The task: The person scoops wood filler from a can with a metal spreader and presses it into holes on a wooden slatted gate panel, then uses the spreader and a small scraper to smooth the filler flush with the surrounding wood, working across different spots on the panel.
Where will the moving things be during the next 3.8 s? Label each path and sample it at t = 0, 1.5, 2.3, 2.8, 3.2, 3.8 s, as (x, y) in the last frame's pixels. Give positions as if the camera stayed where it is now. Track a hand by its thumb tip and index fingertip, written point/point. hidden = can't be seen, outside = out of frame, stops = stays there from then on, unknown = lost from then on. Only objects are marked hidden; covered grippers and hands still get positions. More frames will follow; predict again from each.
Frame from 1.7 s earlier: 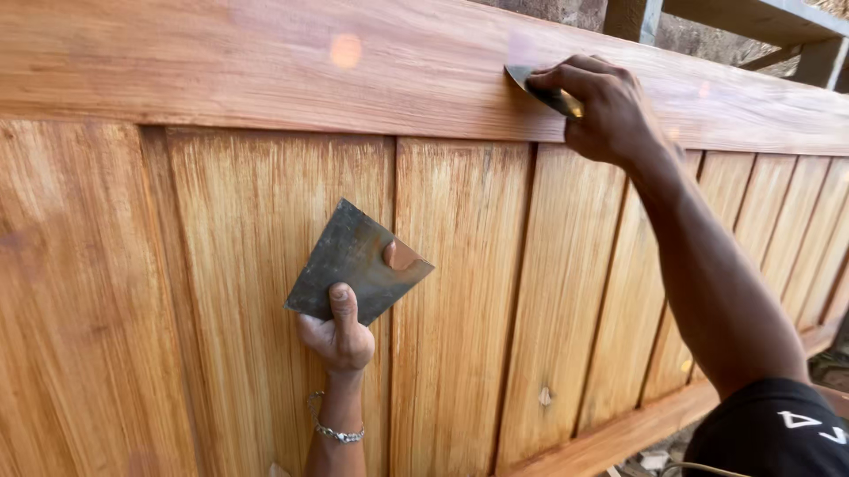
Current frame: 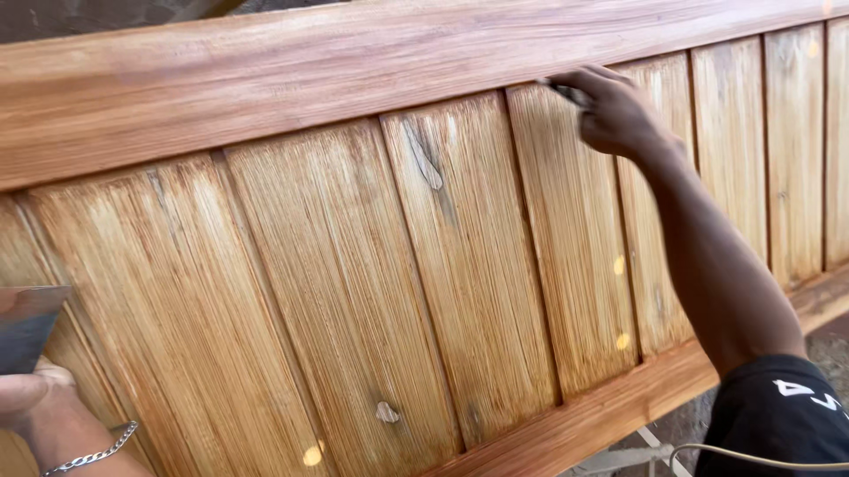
large metal spreader with filler: (20, 325) (270, 232) (279, 233) (288, 246) (389, 201) (510, 173)
small metal scraper: (564, 90) (628, 16) outside (620, 26) (781, 134) (774, 67)
left hand: outside (262, 252)/(234, 232) (274, 244)/(248, 226) (267, 256)/(255, 238) (383, 210)/(362, 194) (508, 183)/(486, 171)
right hand: (599, 102)/(553, 80) (655, 24)/(610, 6) (631, 1)/outside (646, 38)/(612, 19) (796, 142)/(773, 123) (797, 77)/(757, 53)

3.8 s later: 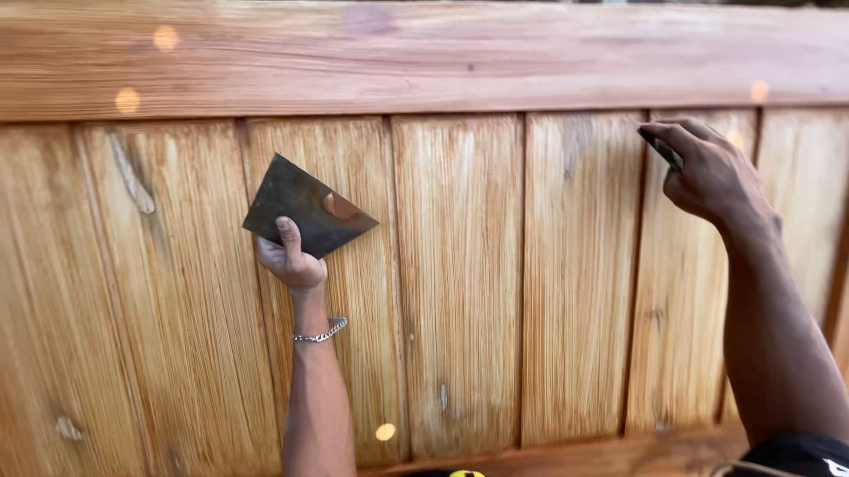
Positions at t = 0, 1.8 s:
small metal scraper: (662, 147) (415, 117)
left hand: (283, 219)/(279, 200) (301, 222)/(297, 209)
right hand: (687, 164)/(645, 125) (453, 129)/(419, 112)

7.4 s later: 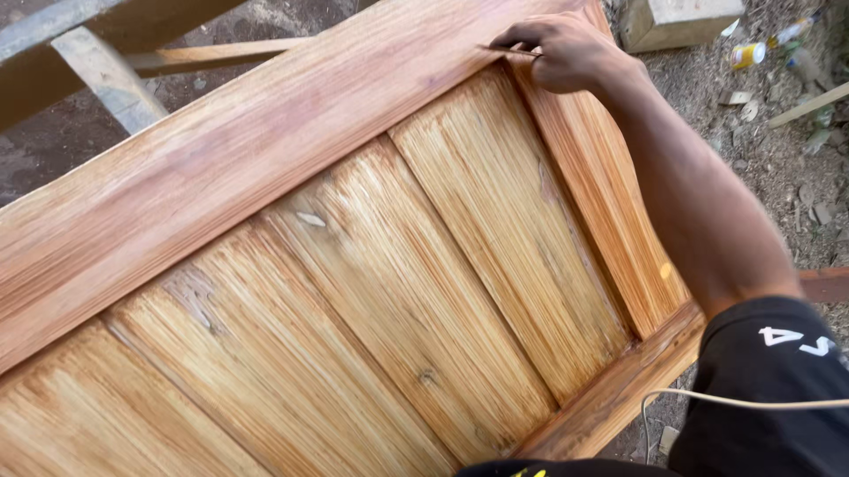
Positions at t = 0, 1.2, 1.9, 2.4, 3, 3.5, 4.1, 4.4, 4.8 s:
large metal spreader with filler: hidden (421, 451) outside outside outside outside outside outside outside
small metal scraper: (512, 52) (467, 445) outside outside outside outside outside outside outside
left hand: (127, 447)/(83, 448) (409, 467)/(403, 434) outside outside outside outside outside outside outside
right hand: (529, 55)/(500, 43) (489, 470)/(446, 468) outside outside outside outside outside outside outside

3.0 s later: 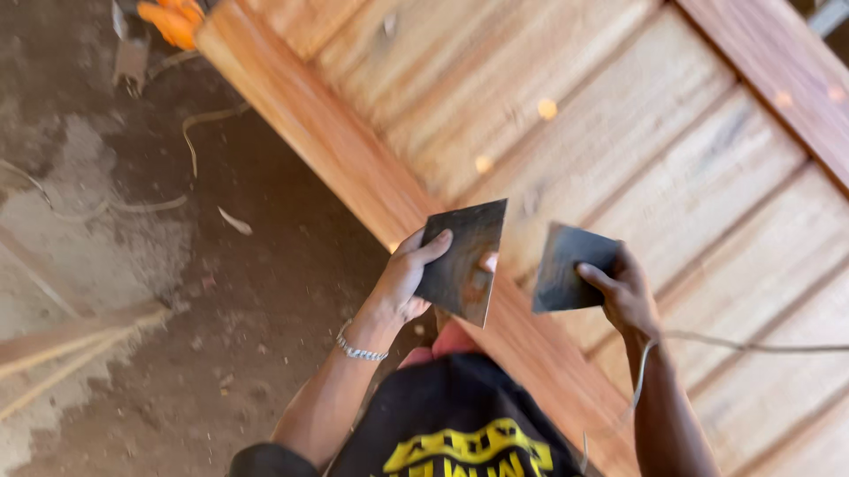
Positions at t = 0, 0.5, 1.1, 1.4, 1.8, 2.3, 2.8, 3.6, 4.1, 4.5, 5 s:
large metal spreader with filler: (464, 260) (415, 144) (244, 78) (254, 116) (260, 109) (276, 109) (233, 140) (255, 157) (283, 144) (326, 130) (420, 153)
small metal scraper: (574, 269) (486, 101) (568, 106) (571, 47) (572, 44) (607, 115) (412, 95) (406, 96) (445, 72) (422, 91) (486, 142)
left hand: (447, 225)/(459, 216) (402, 117)/(414, 117) (223, 69)/(231, 69) (235, 109)/(245, 114) (236, 108)/(240, 108) (245, 103)/(254, 105) (213, 152)/(225, 146) (239, 162)/(248, 156) (264, 147)/(270, 138) (306, 128)/(319, 125) (410, 137)/(422, 135)
right hand: (583, 267)/(588, 247) (481, 155)/(446, 135) (568, 117)/(574, 89) (574, 58)/(573, 35) (582, 54)/(566, 31) (617, 126)/(596, 102) (420, 120)/(390, 98) (403, 129)/(378, 117) (455, 100)/(420, 88) (435, 105)/(401, 97) (477, 182)/(456, 142)

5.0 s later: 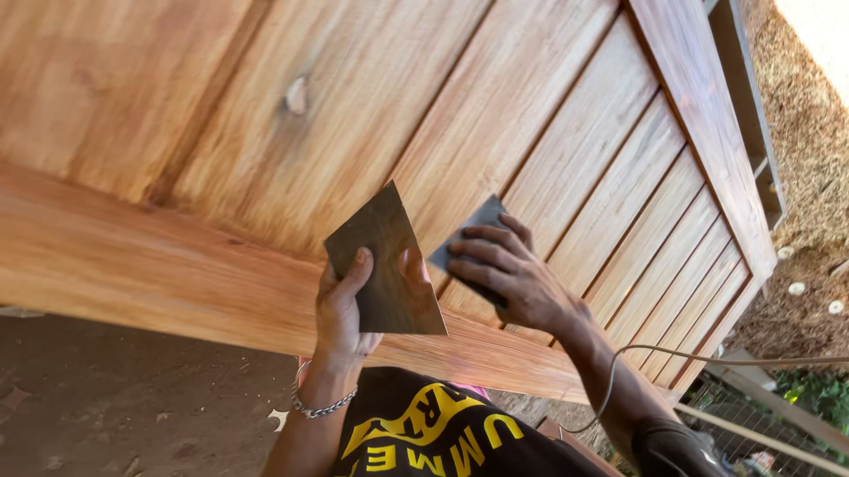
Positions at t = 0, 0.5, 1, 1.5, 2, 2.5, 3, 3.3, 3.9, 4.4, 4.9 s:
large metal spreader with filler: (385, 268) (360, 207) (230, 247) (274, 304) (288, 367) (316, 357) (450, 314) (465, 280) (459, 278) (472, 277) (552, 281)
small metal scraper: (475, 245) (522, 247) (590, 223) (566, 256) (550, 253) (576, 311) (609, 275) (611, 181) (603, 130) (601, 189) (628, 259)
left hand: (363, 251)/(369, 231) (349, 203)/(335, 178) (204, 261)/(199, 229) (256, 333)/(243, 292) (274, 395)/(263, 354) (301, 374)/(290, 344) (441, 324)/(430, 275) (453, 289)/(444, 260) (446, 287)/(438, 262) (460, 287)/(447, 258) (541, 271)/(540, 257)
right hand: (470, 288)/(448, 265) (534, 270)/(493, 250) (603, 240)/(582, 208) (579, 271)/(555, 249) (561, 271)/(534, 251) (583, 322)/(567, 301) (614, 287)/(599, 265) (614, 194)/(602, 178) (622, 146)/(599, 123) (608, 188)/(583, 179) (610, 284)/(615, 272)

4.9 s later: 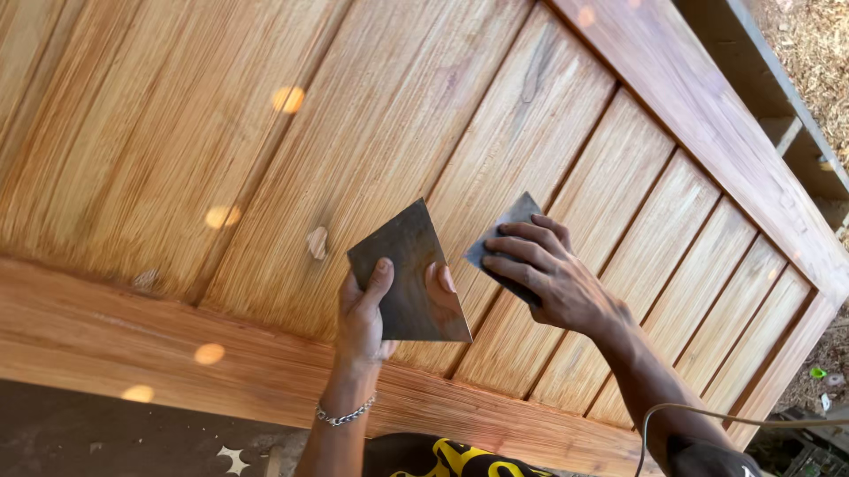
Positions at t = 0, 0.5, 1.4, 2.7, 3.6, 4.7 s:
large metal spreader with filler: (409, 278) (336, 218) (270, 288) outside (388, 442) (534, 273)
small metal scraper: (511, 242) (535, 254) (580, 259) (570, 387) (637, 383) (698, 338)
left hand: (384, 263)/(393, 245) (316, 218)/(311, 197) (235, 302)/(235, 271) outside (372, 468)/(366, 428) (528, 271)/(519, 251)
right hand: (498, 283)/(480, 260) (536, 268)/(499, 256) (597, 270)/(567, 242) (591, 400)/(559, 374) (657, 396)/(629, 371) (710, 363)/(712, 325)

